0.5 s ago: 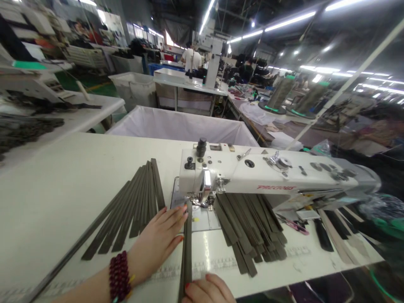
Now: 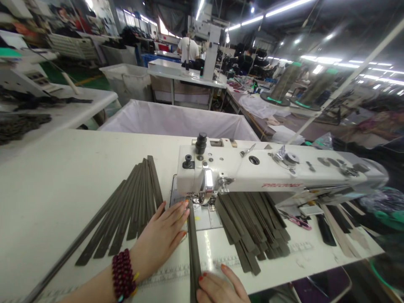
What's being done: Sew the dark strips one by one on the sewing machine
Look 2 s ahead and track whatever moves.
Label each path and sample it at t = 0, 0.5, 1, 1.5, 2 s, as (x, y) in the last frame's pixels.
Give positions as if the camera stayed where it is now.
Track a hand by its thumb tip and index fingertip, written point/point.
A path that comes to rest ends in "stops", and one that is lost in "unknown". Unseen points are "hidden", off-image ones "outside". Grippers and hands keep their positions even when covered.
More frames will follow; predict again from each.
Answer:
dark olive fabric strip: (194, 251) (195, 246) (193, 224) (192, 213) (191, 208)
right hand: (202, 287)/(196, 293) (205, 279)/(202, 288) (205, 249)/(203, 252) (198, 228)/(197, 233) (197, 211)/(195, 214)

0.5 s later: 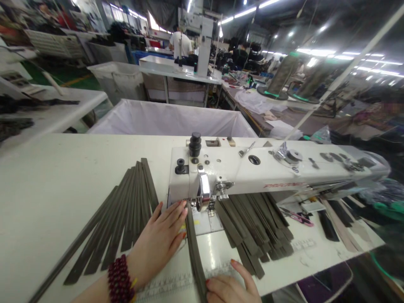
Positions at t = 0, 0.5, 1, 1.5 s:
dark olive fabric strip: (195, 252) (191, 229) (190, 217) (189, 212)
right hand: (207, 288)/(204, 298) (206, 258)/(203, 260) (197, 234)/(197, 239) (195, 215)/(193, 218)

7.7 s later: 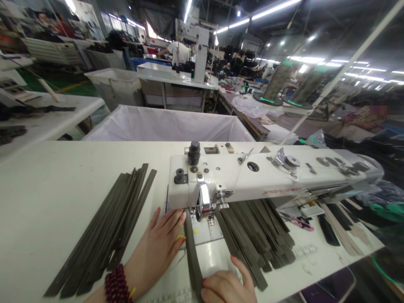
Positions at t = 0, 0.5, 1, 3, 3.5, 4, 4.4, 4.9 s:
dark olive fabric strip: (192, 251) (189, 233) (188, 221) hidden hidden hidden hidden hidden
dark olive fabric strip: hidden hidden hidden (190, 265) (191, 264) (193, 258) (191, 243) (188, 227)
left hand: (182, 236)/(188, 217) (182, 234)/(188, 216) (181, 234)/(185, 221) (174, 248)/(184, 227) (181, 243)/(187, 222) (182, 240)/(188, 220) (182, 236)/(188, 217) (181, 235)/(188, 216)
right hand: (206, 286)/(201, 292) (201, 261)/(197, 264) (193, 233)/(194, 240) unknown

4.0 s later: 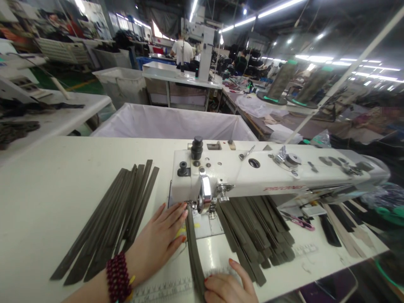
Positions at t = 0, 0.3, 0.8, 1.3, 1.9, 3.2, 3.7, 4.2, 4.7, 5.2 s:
dark olive fabric strip: (194, 251) (192, 236) (190, 222) (190, 215) hidden hidden hidden hidden hidden hidden
dark olive fabric strip: hidden hidden hidden hidden hidden (189, 260) (193, 258) (192, 247) (191, 229) (189, 217)
left hand: (184, 234)/(190, 215) (183, 229)/(190, 212) (183, 228)/(190, 211) (183, 229)/(187, 214) (183, 228)/(185, 216) (176, 236)/(191, 221) (178, 234)/(188, 218) (181, 230)/(189, 214) (180, 227)/(188, 211) (180, 227)/(187, 213)

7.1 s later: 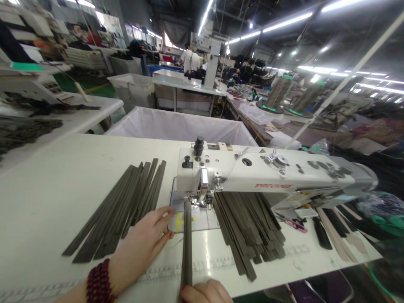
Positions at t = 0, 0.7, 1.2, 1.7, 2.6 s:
dark olive fabric strip: hidden (191, 247) (191, 234) (190, 220) hidden
left hand: (173, 229)/(179, 214) (182, 228)/(189, 212) (183, 222)/(191, 206) (183, 220)/(190, 203) (183, 220)/(186, 210)

